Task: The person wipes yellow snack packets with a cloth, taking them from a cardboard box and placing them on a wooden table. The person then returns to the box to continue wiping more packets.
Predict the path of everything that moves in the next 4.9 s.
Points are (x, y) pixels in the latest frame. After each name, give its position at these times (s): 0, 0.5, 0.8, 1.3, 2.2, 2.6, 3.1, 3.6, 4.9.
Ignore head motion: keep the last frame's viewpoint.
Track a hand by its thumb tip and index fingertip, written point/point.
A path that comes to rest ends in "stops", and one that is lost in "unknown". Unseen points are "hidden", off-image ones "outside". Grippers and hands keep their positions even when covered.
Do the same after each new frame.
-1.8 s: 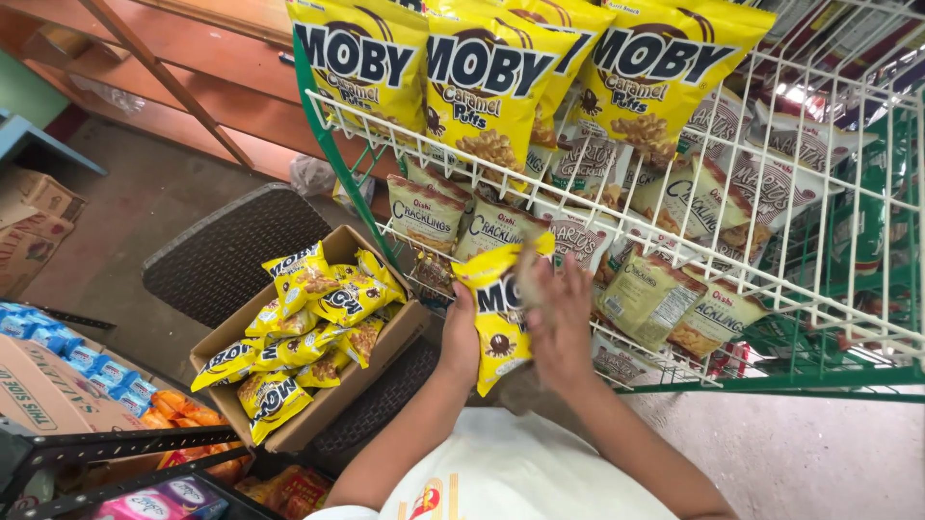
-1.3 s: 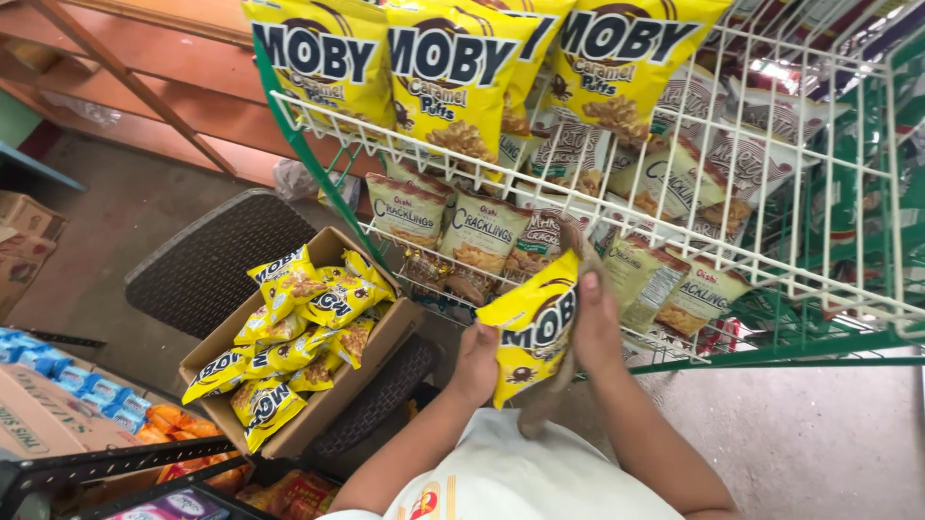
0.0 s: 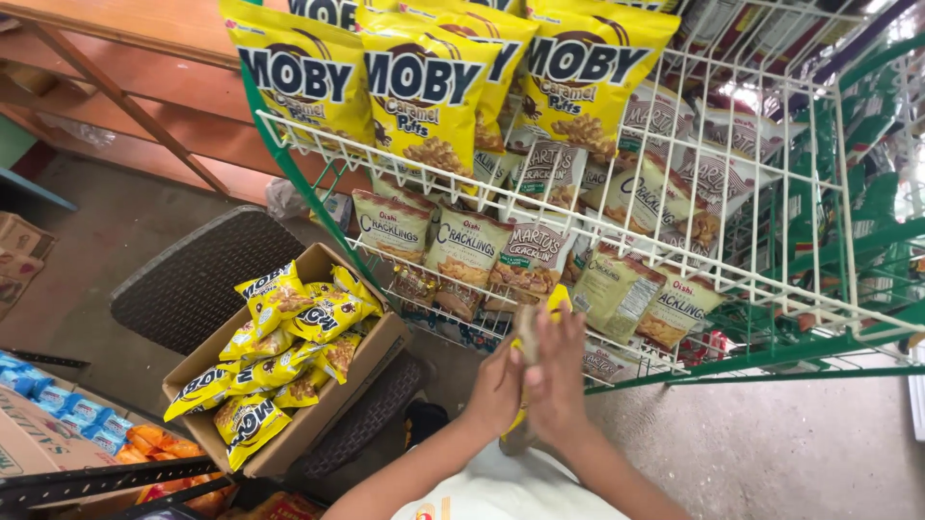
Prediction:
small yellow Moby snack packet: (535, 354) (491, 327) (478, 346) (493, 360) (510, 350) (474, 343) (525, 363) (477, 330) (486, 334)
brownish-gray cloth: (526, 344) (460, 350) (495, 317) (515, 301) (504, 384) (500, 418) (586, 320) (536, 346) (549, 336)
left hand: (520, 356)/(527, 326) (469, 344)/(480, 316) (448, 344)/(482, 327) (457, 355)/(488, 341) (461, 354)/(488, 326) (433, 348)/(454, 333) (470, 414)/(471, 313) (467, 344)/(470, 342) (472, 345)/(479, 333)
right hand: (531, 364)/(537, 313) (474, 371)/(469, 331) (506, 333)/(502, 292) (528, 310)/(514, 275) (554, 317)/(527, 309) (531, 338)/(503, 328) (576, 310)/(567, 323) (564, 352)/(540, 331) (567, 325)/(553, 288)

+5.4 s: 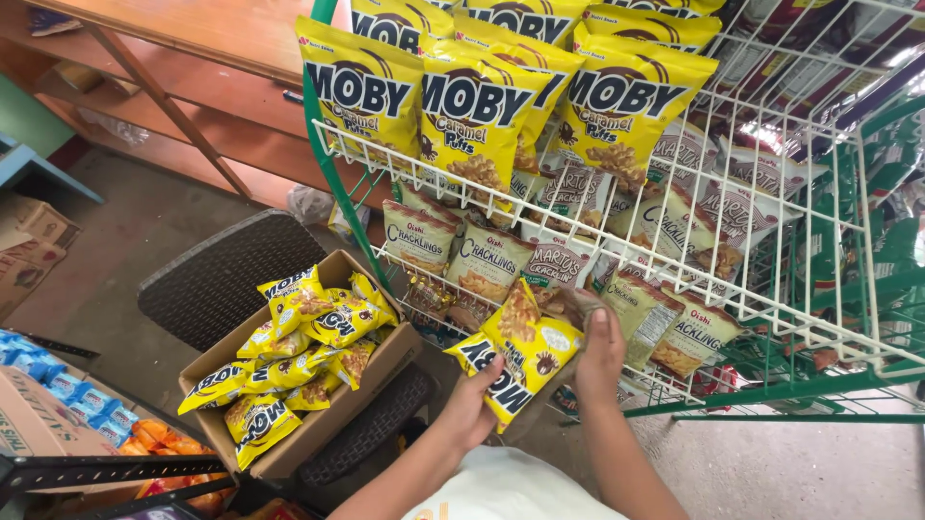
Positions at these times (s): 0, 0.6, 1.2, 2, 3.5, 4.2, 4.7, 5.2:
small yellow Moby snack packet: (517, 351) (517, 377) (538, 379) (509, 336) (492, 353) (526, 409) (479, 344) (473, 342)
brownish-gray cloth: (572, 308) (537, 338) (593, 327) (573, 376) (518, 374) (567, 343) (510, 386) (506, 387)
left hand: (498, 362)/(508, 357) (498, 400)/(508, 349) (507, 408)/(521, 358) (452, 332)/(498, 331) (470, 335)/(514, 328) (528, 400)/(544, 355) (449, 326)/(476, 310) (431, 326)/(461, 323)
right hand: (601, 310)/(581, 292) (552, 338)/(524, 335) (622, 309)/(582, 321) (543, 377)/(570, 371) (493, 423)/(494, 381) (558, 347)/(566, 324) (485, 429)/(488, 398) (482, 419)/(488, 397)

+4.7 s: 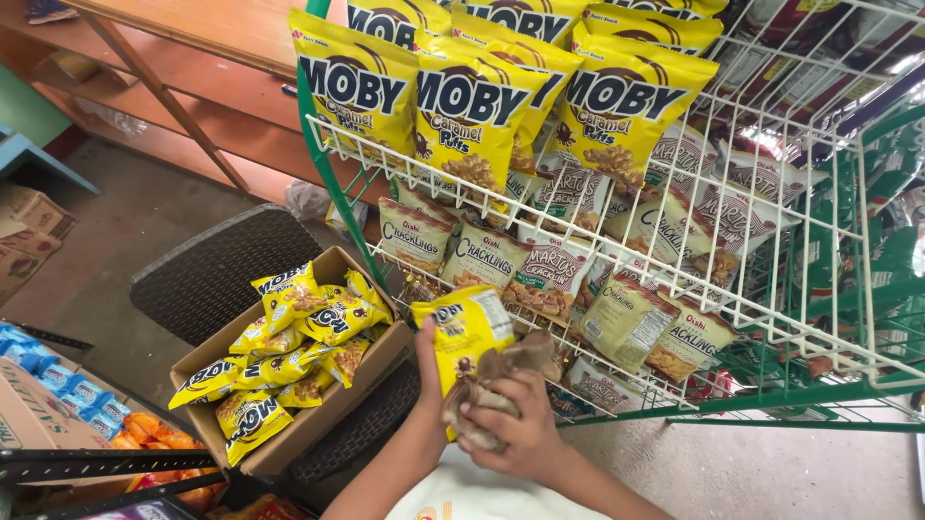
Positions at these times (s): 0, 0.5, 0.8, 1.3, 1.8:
small yellow Moby snack packet: (465, 347) (460, 345) (414, 368) (307, 370) (365, 318)
brownish-gray cloth: (494, 390) (491, 390) (514, 371) (368, 341) (277, 321)
left hand: (436, 329)/(463, 313) (418, 328)/(449, 325) (354, 337)/(393, 325) (266, 378)/(278, 348) (370, 359)/(331, 278)
right hand: (468, 433)/(472, 402) (466, 423)/(473, 401) (508, 355)/(512, 342) (394, 319)/(392, 300) (380, 329)/(385, 297)

